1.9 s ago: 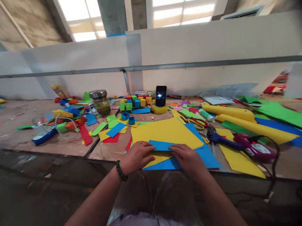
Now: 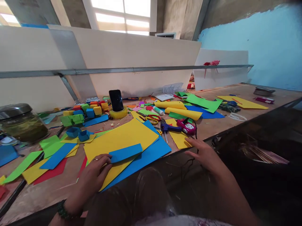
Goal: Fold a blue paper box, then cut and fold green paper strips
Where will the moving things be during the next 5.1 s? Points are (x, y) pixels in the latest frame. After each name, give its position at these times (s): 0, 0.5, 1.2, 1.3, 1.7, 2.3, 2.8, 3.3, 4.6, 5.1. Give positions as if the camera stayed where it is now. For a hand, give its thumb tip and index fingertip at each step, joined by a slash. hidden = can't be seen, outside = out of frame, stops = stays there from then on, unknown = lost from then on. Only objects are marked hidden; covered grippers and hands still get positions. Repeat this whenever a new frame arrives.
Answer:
blue paper strip: (125, 153) (124, 153) (98, 144) (100, 145) (100, 146) (101, 147) (102, 146) (99, 145) (102, 147) (89, 144)
small yellow paper sheet: (179, 136) (200, 131) (144, 125) (138, 136) (139, 133) (141, 135) (180, 100) (178, 103) (179, 110) (179, 110)
left hand: (111, 164)/(110, 167) (112, 163)/(111, 166) (92, 155)/(92, 162) (94, 157)/(93, 163) (93, 159)/(93, 164) (90, 160)/(93, 161) (92, 160)/(92, 163) (90, 160)/(91, 163) (93, 159)/(94, 162) (78, 156)/(79, 160)
right hand: (187, 147)/(185, 142) (219, 130)/(215, 131) (148, 139)/(144, 140) (146, 142)/(142, 146) (145, 145)/(143, 146) (149, 143)/(140, 144) (191, 91)/(185, 86) (176, 107)/(176, 107) (133, 152)/(132, 143) (133, 154)/(131, 144)

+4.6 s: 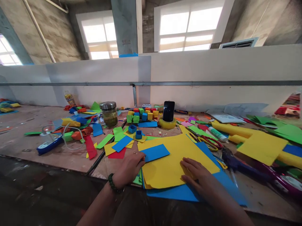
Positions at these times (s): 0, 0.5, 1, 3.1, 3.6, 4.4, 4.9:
blue paper strip: (155, 153) (144, 145) (141, 145) (136, 148) stops
green paper sheet with cut-outs: (288, 132) (288, 132) (288, 132) outside (215, 141) (160, 192) (165, 189)
left hand: (144, 160)/(144, 163) (135, 151)/(133, 154) (134, 155)/(133, 155) unknown
right hand: (182, 174)/(180, 162) (183, 177)/(180, 163) (182, 178)/(180, 163) outside (294, 134)/(268, 126) (204, 150)/(185, 152) (184, 169)/(184, 156)

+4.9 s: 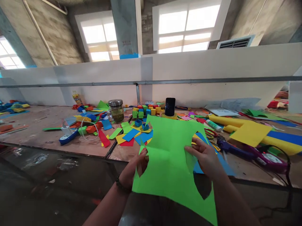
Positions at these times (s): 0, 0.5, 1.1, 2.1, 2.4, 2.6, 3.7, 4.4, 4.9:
green paper sheet with cut-outs: (171, 160) (171, 142) (172, 145) (172, 153) (173, 151) (172, 151) (174, 150) (173, 151) (175, 148)
left hand: (145, 152)/(153, 149) (150, 147)/(150, 144) (148, 137)/(147, 137) (143, 191)/(153, 161) (146, 178)/(151, 164) (145, 188)/(149, 160) (141, 172)/(147, 163) unknown
right hand: (185, 148)/(185, 140) (187, 147)/(188, 142) (202, 142)/(198, 134) (201, 164)/(199, 159) (213, 181)/(205, 165) (211, 182)/(204, 162) (210, 178)/(202, 173) (223, 183)/(205, 169) (216, 182)/(204, 163)

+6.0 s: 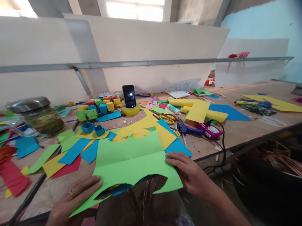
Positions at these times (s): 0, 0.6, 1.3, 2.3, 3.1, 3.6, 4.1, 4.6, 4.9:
green paper sheet with cut-outs: (131, 160) (133, 158) (132, 159) (132, 159) (131, 160) (134, 163) (135, 162) (137, 164) (133, 166)
left hand: (92, 202)/(100, 185) (97, 202)/(102, 184) (103, 201)/(109, 178) (102, 202)/(108, 181) (97, 192)/(107, 183) (97, 197)/(106, 178) (95, 201)/(106, 184) (90, 206)/(98, 199) (89, 215)/(97, 202)
right hand: (178, 168)/(165, 162) (186, 160)/(176, 158) (175, 130)/(171, 128) (175, 127)/(173, 128) (170, 178)/(160, 158) (172, 165)/(164, 162) (173, 171)/(166, 168) (177, 171)/(172, 176) (178, 174)/(176, 180)

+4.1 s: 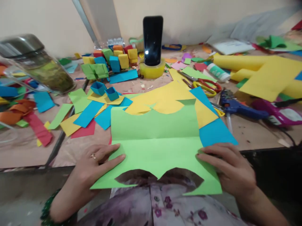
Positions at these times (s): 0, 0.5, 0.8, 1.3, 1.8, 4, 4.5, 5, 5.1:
green paper sheet with cut-outs: (156, 139) (160, 143) (154, 143) (156, 131) (150, 126) (153, 132) (150, 130) (146, 132) (144, 132)
left hand: (114, 169)/(124, 156) (109, 173)/(117, 169) (109, 179)/(116, 171) (104, 163)/(111, 157) (106, 160)/(117, 152) (111, 155)/(124, 154) (118, 147)/(110, 155) (116, 145)/(108, 150) (116, 144)/(108, 148)
right hand: (205, 158)/(197, 154) (213, 160)/(206, 166) (212, 163)/(210, 171) (219, 148)/(217, 153) (210, 149)/(197, 148) (195, 136)/(183, 129) (187, 143)/(185, 141) (181, 163)/(170, 143) (173, 161)/(164, 143)

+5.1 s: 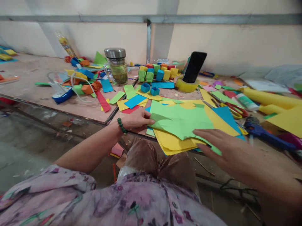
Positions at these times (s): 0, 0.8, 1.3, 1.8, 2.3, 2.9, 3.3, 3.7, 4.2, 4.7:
green paper sheet with cut-outs: (181, 121) (173, 116) (173, 116) (173, 116) (171, 114) (169, 114) (169, 114) (168, 115) (169, 115) (171, 115)
left hand: (156, 124)/(149, 126) (152, 119)/(147, 118) (152, 118)/(148, 115) (151, 119)/(152, 111) (152, 119)/(151, 115) (150, 123)/(152, 123) (143, 124)/(152, 126) (142, 127)/(148, 130) (142, 131)/(144, 132) (144, 133)/(149, 130)
right hand: (199, 146)/(192, 134) (172, 125)/(182, 131) (172, 124)/(180, 129) (173, 124)/(179, 127) (172, 124)/(180, 126) (172, 126)/(180, 126) (173, 125)/(180, 127) (173, 126)/(180, 128) (168, 127)/(180, 129) (164, 127)/(174, 132)

